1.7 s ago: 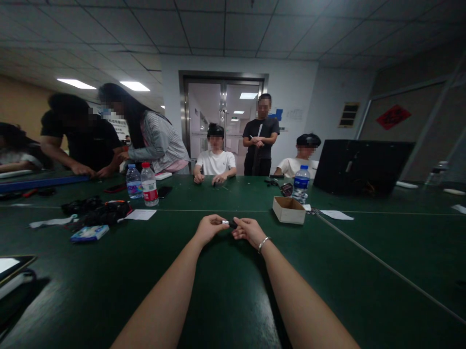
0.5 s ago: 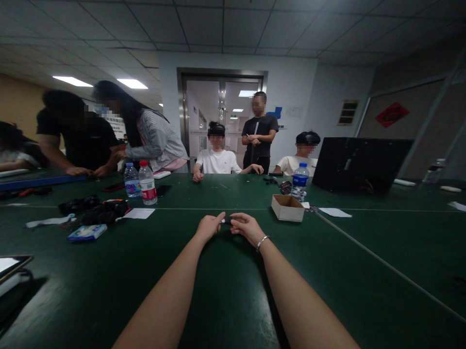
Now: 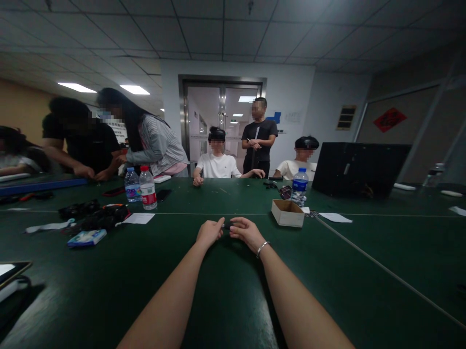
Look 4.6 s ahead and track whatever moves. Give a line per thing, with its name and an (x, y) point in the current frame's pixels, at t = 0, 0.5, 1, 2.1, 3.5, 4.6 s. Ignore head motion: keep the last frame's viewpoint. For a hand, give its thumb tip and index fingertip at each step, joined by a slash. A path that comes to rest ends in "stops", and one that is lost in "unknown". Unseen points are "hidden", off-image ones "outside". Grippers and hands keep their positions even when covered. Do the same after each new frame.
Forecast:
left hand: (224, 218)/(222, 233) (228, 223)/(227, 221) (228, 221)/(226, 223) (229, 226)/(226, 223) (226, 223)/(225, 229) (224, 222)/(221, 223)
right hand: (230, 229)/(232, 221) (233, 220)/(234, 223) stops

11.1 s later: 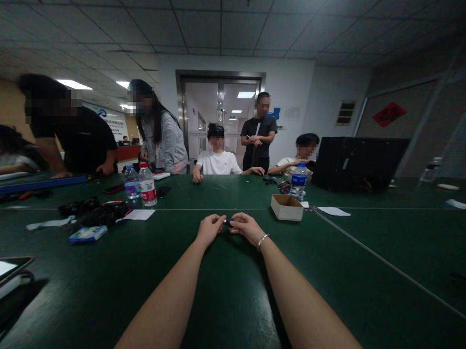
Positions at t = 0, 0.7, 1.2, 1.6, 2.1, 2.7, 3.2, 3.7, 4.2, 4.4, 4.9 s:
small black device with silver connector: (228, 223) (228, 222) (227, 223) (228, 221) (225, 226) (217, 238) (221, 235) (223, 235) stops
left hand: (225, 217)/(224, 223) (227, 219)/(226, 216) (227, 218)/(225, 219) (227, 221)/(226, 218) (226, 221)/(224, 225) (221, 236)/(217, 239) (218, 235)/(216, 232) (218, 230)/(217, 234) (216, 228)/(216, 240) (216, 228)/(216, 240) (219, 232)/(219, 234)
right hand: (230, 223)/(234, 219) (230, 224)/(231, 218) (229, 227)/(230, 220) (228, 228)/(228, 220) (225, 234)/(223, 228) (218, 244)/(221, 242) (219, 239)/(217, 233) (222, 242)/(220, 232) stops

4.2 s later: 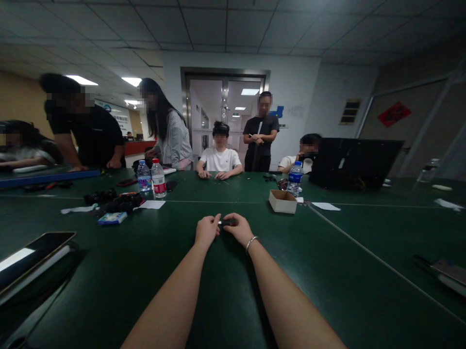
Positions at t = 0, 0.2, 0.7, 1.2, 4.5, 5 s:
small black device with silver connector: (226, 222) (227, 223) (227, 223) (227, 223) (215, 223) (217, 222)
left hand: (221, 216)/(220, 226) (221, 215)/(220, 226) (223, 219)/(223, 221) (223, 216)/(222, 225) (221, 226)/(221, 225) (223, 225)/(221, 223)

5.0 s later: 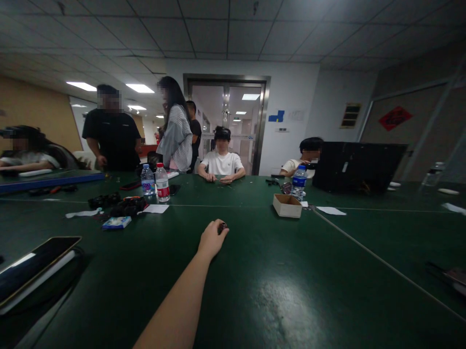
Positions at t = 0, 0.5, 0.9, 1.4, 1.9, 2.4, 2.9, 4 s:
small black device with silver connector: (222, 227) (227, 224) (231, 223) (230, 219) stops
left hand: (228, 229)/(226, 227) (233, 228)/(231, 225) (231, 226)/(229, 224) (229, 214)/(227, 213) stops

